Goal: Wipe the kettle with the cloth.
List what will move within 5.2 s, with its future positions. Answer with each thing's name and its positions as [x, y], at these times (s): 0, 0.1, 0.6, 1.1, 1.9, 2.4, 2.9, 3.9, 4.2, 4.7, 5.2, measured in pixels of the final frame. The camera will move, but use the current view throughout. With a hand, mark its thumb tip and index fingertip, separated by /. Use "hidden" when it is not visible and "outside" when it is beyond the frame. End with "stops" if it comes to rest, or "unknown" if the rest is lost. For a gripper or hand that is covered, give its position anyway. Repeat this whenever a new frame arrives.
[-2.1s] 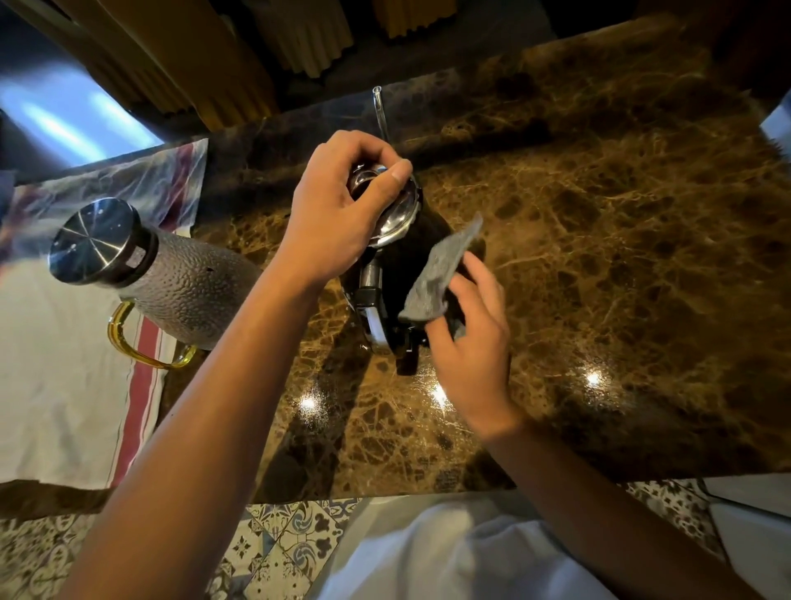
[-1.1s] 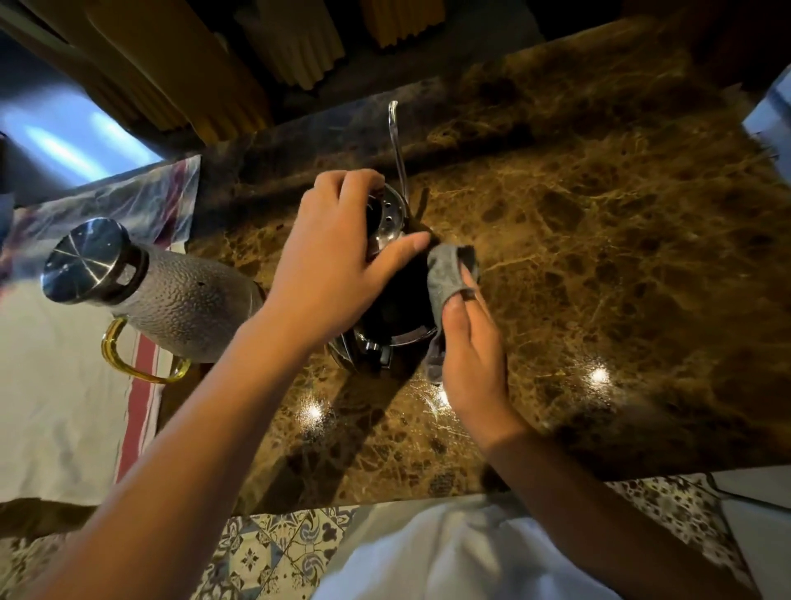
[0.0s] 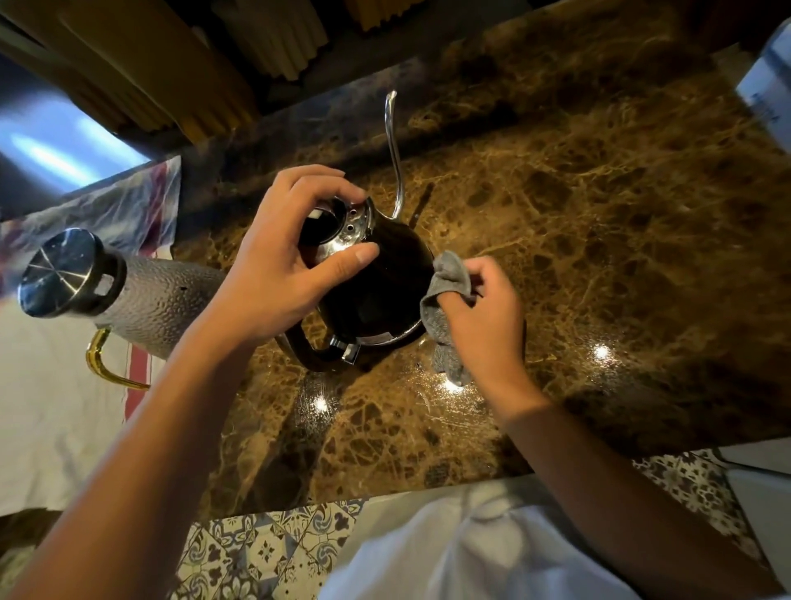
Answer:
grey cloth: [444, 307] [451, 303] [415, 252] [425, 238] [393, 217] [428, 242] [432, 258] [463, 277] [440, 305] [482, 370] [482, 367]
left hand: [368, 248]/[359, 198] [368, 248]/[358, 197] [352, 223]/[355, 189] [354, 231]/[359, 205] [358, 238]/[358, 172] [351, 249]/[349, 177] [356, 242]/[351, 186] [347, 205]/[332, 185] [343, 201]/[330, 186] stops
right hand: [435, 279]/[442, 268] [446, 266]/[464, 248] [394, 267]/[393, 228] [424, 259]/[419, 229] [402, 235]/[386, 211] [431, 242]/[417, 232] [419, 182]/[387, 216] [418, 228]/[417, 228] [435, 277]/[431, 278] [400, 344]/[400, 346] [392, 344]/[392, 350]

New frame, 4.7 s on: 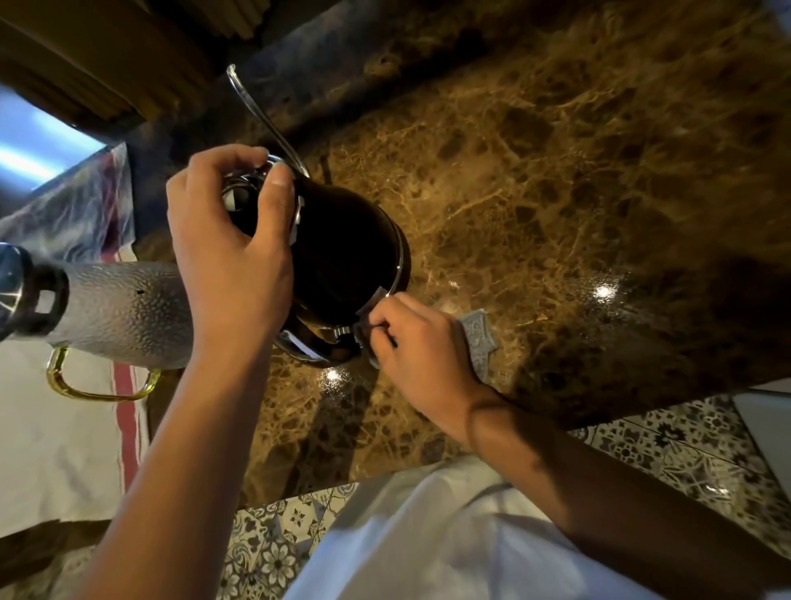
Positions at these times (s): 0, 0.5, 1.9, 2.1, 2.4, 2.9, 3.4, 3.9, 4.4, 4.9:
black gooseneck kettle: [324, 245] [324, 245] [329, 236] [329, 234] [329, 232] [337, 213] [334, 218] [333, 213] [351, 250] [334, 237]
grey cloth: [470, 340] [469, 337] [461, 238] [442, 208] [443, 236] [429, 268] [415, 231] [434, 267] [473, 215] [449, 267]
left hand: [276, 169]/[260, 156] [280, 171]/[263, 153] [331, 216]/[270, 137] [339, 213]/[281, 133] [349, 209]/[281, 127] [372, 160]/[259, 95] [360, 159]/[268, 103] [353, 161]/[272, 109] [367, 256]/[331, 150] [328, 248]/[307, 121]
right hand: [380, 323]/[380, 325] [372, 324]/[372, 330] [455, 176]/[449, 168] [445, 133]/[421, 133] [440, 200]/[436, 183] [375, 295]/[368, 287] [411, 244]/[411, 220] [418, 269]/[413, 266] [470, 158]/[456, 157] [454, 242]/[435, 254]

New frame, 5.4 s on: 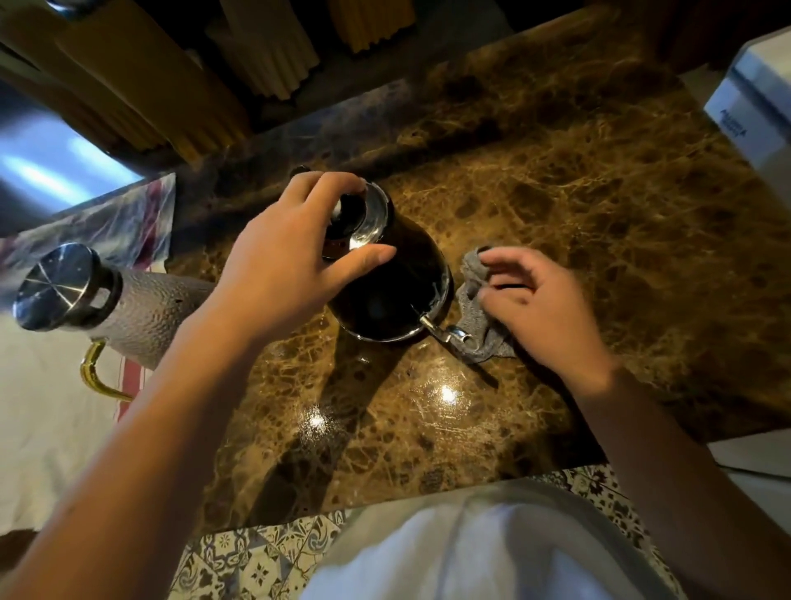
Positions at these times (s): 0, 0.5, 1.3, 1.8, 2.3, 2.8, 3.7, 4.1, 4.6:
grey cloth: [478, 307] [469, 283] [446, 264] [415, 248] [453, 276] [426, 264] [426, 256] [445, 267] [427, 238]
left hand: [391, 246]/[361, 173] [389, 249]/[378, 183] [392, 252]/[370, 159] [380, 264]/[388, 188] [400, 259]/[372, 172] [394, 260]/[377, 180] stops
right hand: [481, 291]/[479, 259] [468, 263]/[477, 243] [454, 260]/[458, 285] [415, 214]/[412, 214] [449, 257]/[447, 259] [423, 252]/[426, 246] [418, 222]/[417, 223] [446, 237]/[435, 246] [419, 204]/[405, 213]

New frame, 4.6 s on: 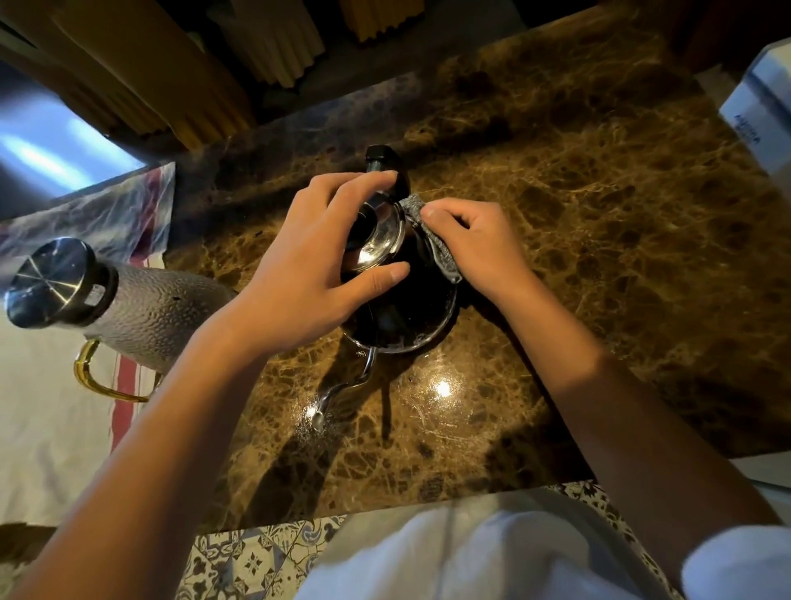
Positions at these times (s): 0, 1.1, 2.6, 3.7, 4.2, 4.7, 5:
grey cloth: [434, 242] [408, 255] [437, 247] [461, 347] [446, 282] stops
left hand: [401, 267]/[386, 178] [384, 278]/[361, 200] [383, 274]/[365, 203] [386, 272]/[369, 209] stops
right hand: [427, 207]/[412, 216] [417, 234]/[406, 221] [436, 255]/[425, 246] [447, 319]/[445, 317] [435, 255]/[429, 246] [449, 251]/[442, 242] [433, 250]/[426, 244]

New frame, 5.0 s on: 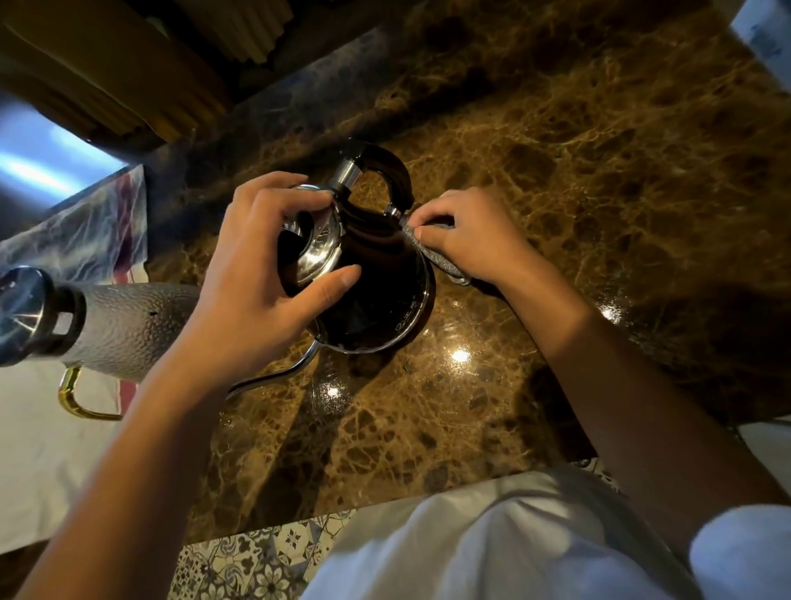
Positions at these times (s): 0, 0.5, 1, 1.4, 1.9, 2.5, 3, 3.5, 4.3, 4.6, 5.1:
grey cloth: [436, 257] [455, 289] [452, 324] [468, 305] [427, 277] [449, 258] [448, 295] [447, 312] [420, 319] [446, 277] [435, 232]
left hand: [352, 269]/[327, 198] [358, 259]/[327, 196] [371, 250]/[325, 178] [362, 273]/[328, 188] [360, 263]/[339, 184] [348, 267]/[344, 175] [355, 257]/[335, 175] stops
right hand: [415, 229]/[407, 223] [433, 264]/[431, 260] [437, 293]/[443, 291] [456, 275]/[457, 265] [425, 281]/[418, 273] [446, 235]/[444, 222] [439, 270]/[442, 265] [441, 280]/[450, 279] [415, 324]/[429, 306] [448, 267]/[440, 250] [422, 215]/[409, 204]

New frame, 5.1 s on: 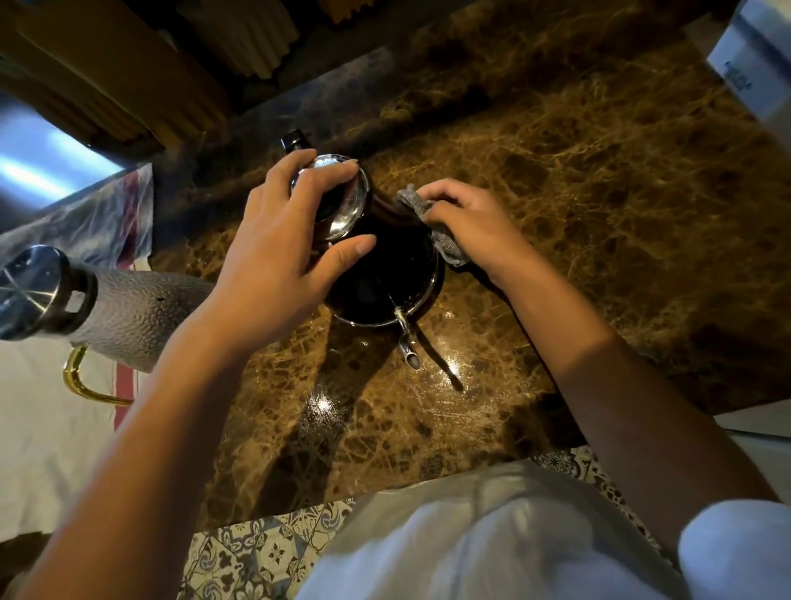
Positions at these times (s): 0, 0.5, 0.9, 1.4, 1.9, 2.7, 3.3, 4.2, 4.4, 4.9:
grey cloth: [435, 230] [442, 300] [449, 178] [428, 299] [446, 269] [397, 320] [442, 259] [396, 340] [406, 326] [414, 358]
left hand: [369, 236]/[349, 165] [370, 237]/[348, 163] [369, 237]/[348, 165] [371, 236]/[351, 163] [371, 234]/[350, 163] [370, 232]/[348, 156] [384, 229]/[321, 168] [384, 222]/[302, 164] stops
right hand: [423, 214]/[412, 203] [436, 294]/[432, 278] [466, 179]/[490, 146] [422, 301]/[429, 289] [435, 267]/[447, 253] [395, 309]/[422, 307] [439, 265]/[448, 249] [390, 346]/[414, 357] [420, 328]/[425, 316] [419, 366]/[421, 357]

